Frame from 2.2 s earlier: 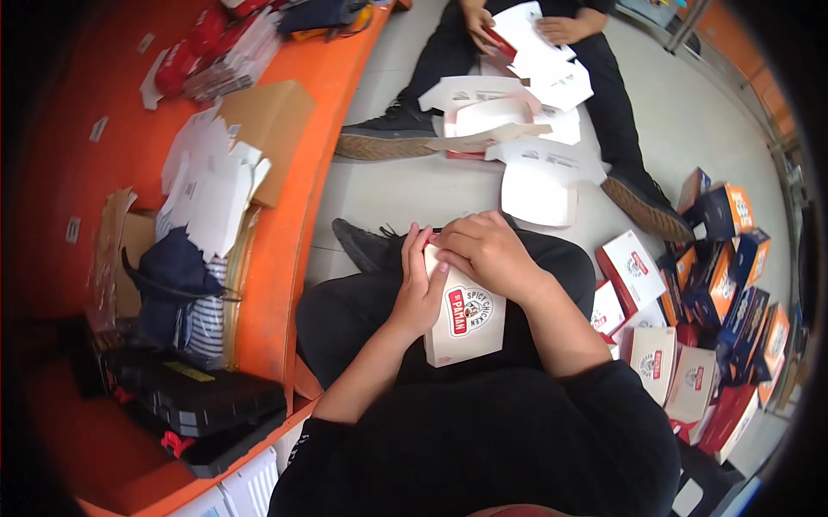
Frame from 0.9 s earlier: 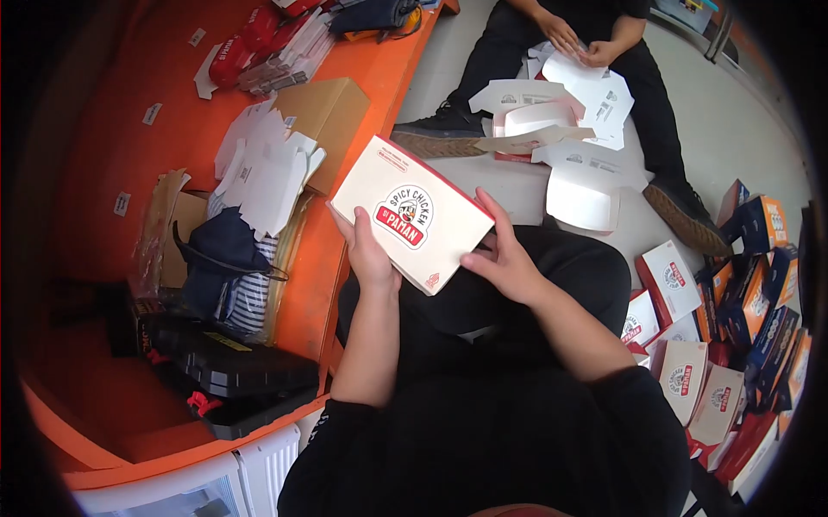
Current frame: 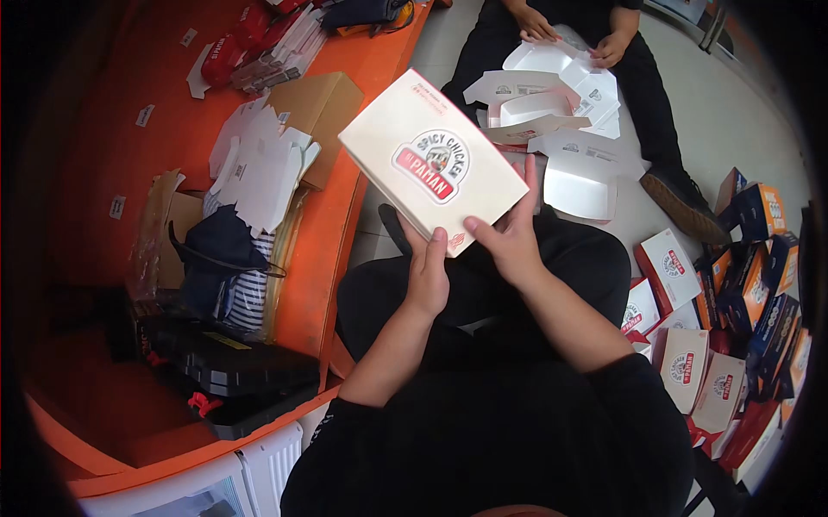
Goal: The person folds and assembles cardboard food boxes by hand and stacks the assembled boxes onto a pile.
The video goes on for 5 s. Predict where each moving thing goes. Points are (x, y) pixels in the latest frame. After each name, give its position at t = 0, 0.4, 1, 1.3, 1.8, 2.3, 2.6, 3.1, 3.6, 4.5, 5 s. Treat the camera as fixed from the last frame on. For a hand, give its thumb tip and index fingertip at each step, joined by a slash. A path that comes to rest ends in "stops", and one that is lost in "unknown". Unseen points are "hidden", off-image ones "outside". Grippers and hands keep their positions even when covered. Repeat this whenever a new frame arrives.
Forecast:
cream and red food box: (433, 162) (420, 164) (394, 180) (378, 184) (455, 198) (453, 237) (551, 240) (618, 266) (708, 368) (735, 429) (735, 429)
left hand: (432, 225)/(409, 191) (432, 236)/(396, 193) (431, 246)/(378, 203) (415, 244)/(390, 212) (427, 246)/(410, 209) (418, 207)/(380, 157) (516, 239)/(484, 173) (572, 281)/(581, 211) (553, 289)/(575, 207) (470, 260)/(467, 235) (471, 245)/(470, 226)
right hand: (466, 215)/(527, 159) (472, 211)/(521, 161) (442, 258)/(448, 185) (430, 272)/(414, 225) (474, 222)/(506, 167) (468, 273)/(511, 200) (541, 223)/(556, 192) (575, 252)/(591, 246) (574, 296)/(599, 225) (633, 221)/(631, 206) (592, 146)/(589, 146)

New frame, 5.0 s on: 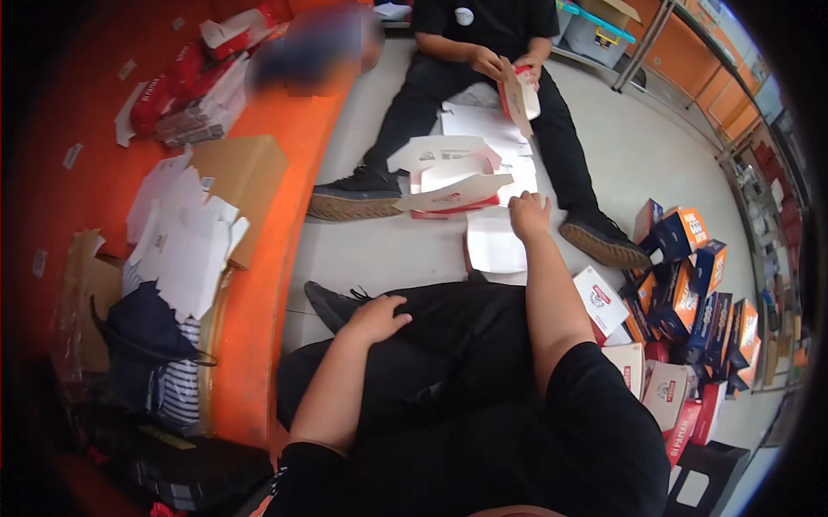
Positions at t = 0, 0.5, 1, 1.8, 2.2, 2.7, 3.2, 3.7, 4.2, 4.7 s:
white and red food box: (498, 239) (404, 288) (400, 315) (385, 295) (386, 299) (394, 287) (411, 292) (412, 292) (406, 295) (404, 302)
left hand: (408, 319)/(402, 300) (286, 256)/(330, 240) (362, 286)/(366, 276) (334, 257)/(342, 251) (345, 261)/(350, 256) (324, 258)/(337, 252) (347, 260)/(345, 253) (344, 268)/(345, 260) (349, 273)/(351, 274) (340, 270)/(351, 264)
right hand: (518, 208)/(515, 208) (447, 220)/(446, 210) (396, 253)/(388, 225) (426, 236)/(399, 210) (421, 277)/(397, 228) (413, 228)/(406, 234) (424, 223)/(418, 205) (431, 226)/(425, 219) (422, 232)/(424, 237) (424, 240)/(429, 242)

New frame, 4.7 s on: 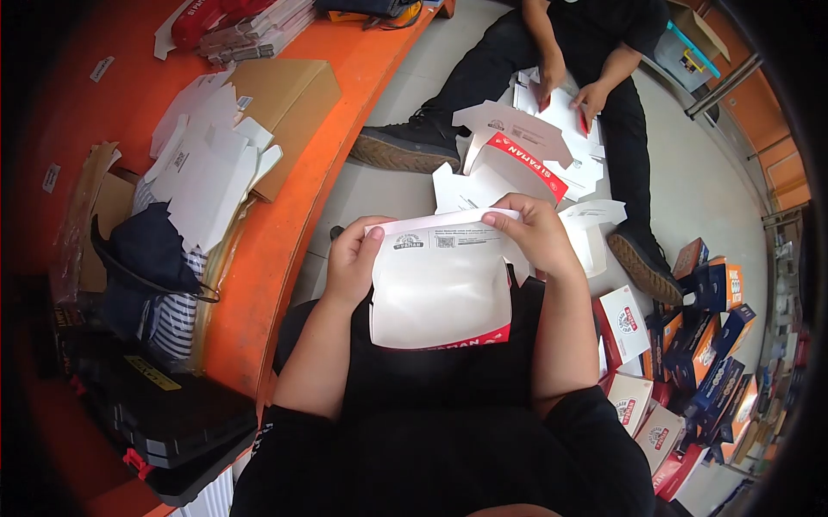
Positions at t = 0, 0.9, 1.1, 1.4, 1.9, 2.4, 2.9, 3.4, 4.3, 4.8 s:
white and red food box: (440, 278) (437, 285) (438, 286) (445, 282) (331, 347) (304, 352) (318, 379) (308, 381) (328, 368) (398, 338)
left hand: (380, 229)/(394, 224) (397, 248)/(395, 241) (394, 242)/(391, 236) (385, 241)/(383, 218) (222, 318)/(234, 293) (255, 376)/(238, 350) (260, 398)/(238, 378) (269, 399)/(242, 370) (322, 408)/(255, 359) (412, 366)/(351, 327)
right hand: (485, 218)/(489, 222) (467, 242)/(476, 243) (474, 239)/(480, 238) (498, 229)/(491, 214) (426, 286)/(405, 277) (370, 346)/(353, 315) (376, 362)/(360, 321) (371, 394)/(356, 319) (366, 398)/(350, 348) (388, 384)/(403, 333)

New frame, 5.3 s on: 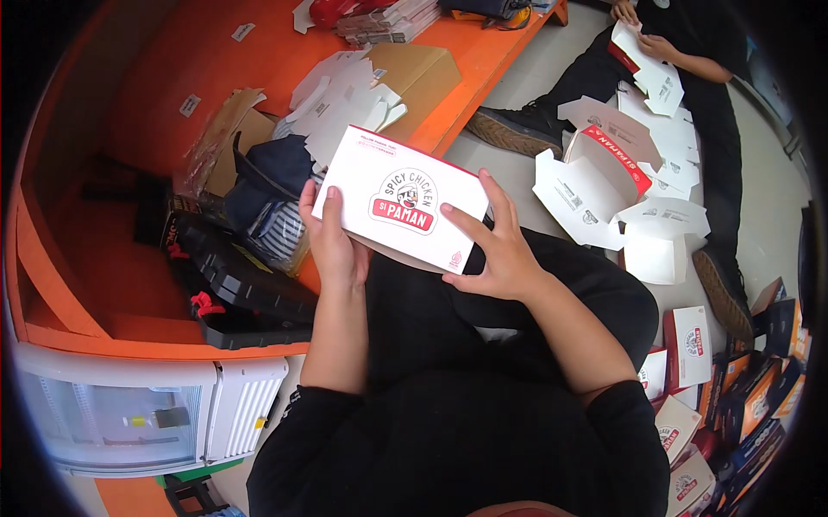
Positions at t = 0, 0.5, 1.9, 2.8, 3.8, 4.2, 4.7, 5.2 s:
white and red food box: (404, 202) (411, 195) (489, 229) (667, 209) (710, 512) stops
cream and red food box: (659, 240) (659, 240) (659, 240) (659, 240) (659, 240) (659, 240) (615, 197) (519, 273)
left hand: (328, 189)/(315, 181) (360, 199)/(370, 182) (473, 239)/(435, 197) (502, 275)/(510, 255) (480, 277)/(487, 251) (499, 272)/(502, 260) (418, 174)/(439, 164) (496, 257)/(497, 219)
right hand: (449, 278)/(443, 209) (439, 290)/(426, 242) (536, 197)/(549, 151) (705, 255)/(729, 245) (611, 151)/(622, 133) (661, 221)/(667, 200) (695, 171)/(699, 164) (522, 201)/(519, 174)

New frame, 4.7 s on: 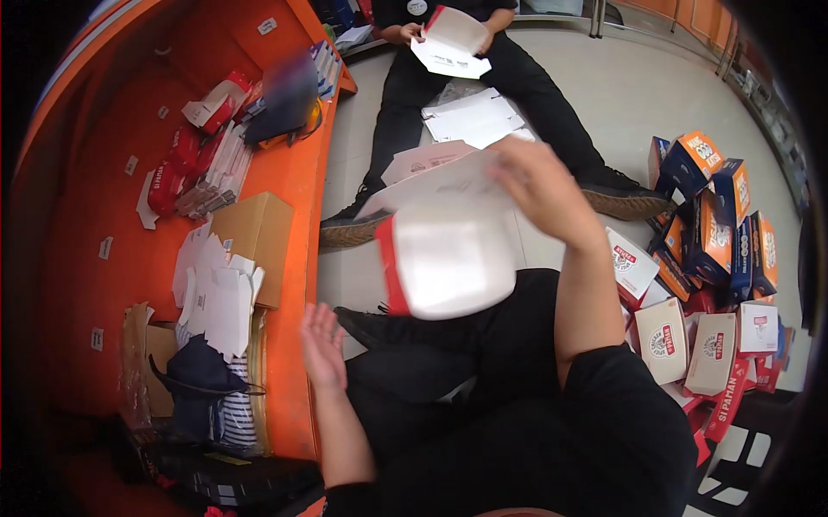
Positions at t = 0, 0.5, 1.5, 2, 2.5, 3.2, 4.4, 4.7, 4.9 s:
cream and red food box: (446, 246) (426, 348) (389, 312) (396, 302) (397, 314) (395, 292) (406, 332) (415, 347) (416, 346)
left hand: (299, 327)/(311, 304) (395, 353)/(379, 321) (336, 304)/(349, 300) (335, 303)/(351, 296) (325, 304)/(338, 296) (340, 303)/(352, 294) (339, 323)/(333, 310) (336, 338)/(334, 330) (341, 338)/(342, 332)
right hand: (494, 171)/(493, 162) (383, 300)/(367, 280) (410, 232)/(386, 248) (391, 257)/(395, 262) (393, 266)/(397, 272) (398, 245)/(395, 254) (407, 264)/(391, 247) (411, 274)/(396, 276) (412, 271)/(399, 276)

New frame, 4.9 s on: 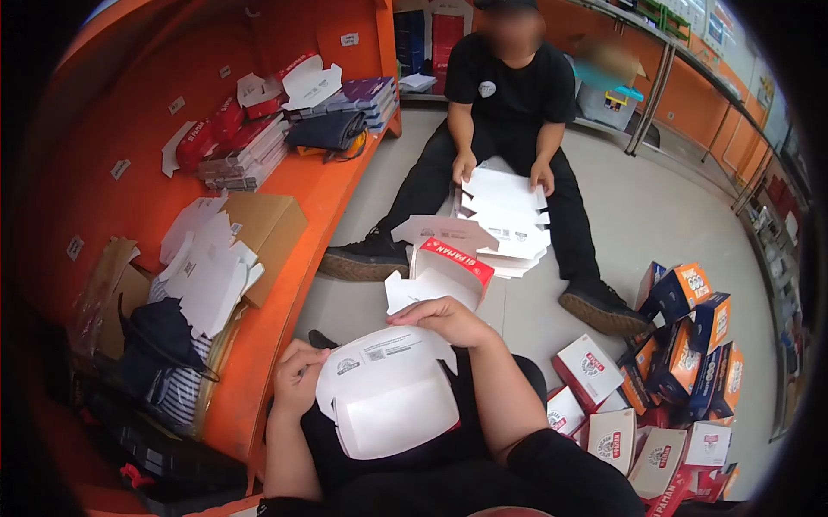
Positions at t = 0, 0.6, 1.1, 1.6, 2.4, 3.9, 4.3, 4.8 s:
cream and red food box: (388, 390) (389, 400) (392, 398) (391, 400) (394, 404) (386, 404) (313, 417) (294, 417)
left hand: (323, 359)/(327, 355) (330, 371)/(342, 355) (330, 377)/(351, 361) (330, 373)/(344, 364) (343, 378)/(344, 365) (319, 385)/(315, 369) (238, 396)/(240, 380) (244, 444)/(245, 421)
right hand: (410, 323)/(396, 324) (405, 331)/(398, 336) (405, 328)/(391, 330) (404, 337)/(396, 335) (408, 348)/(400, 348) (413, 353)/(409, 332) (368, 373)/(353, 368) (343, 412)/(316, 389)

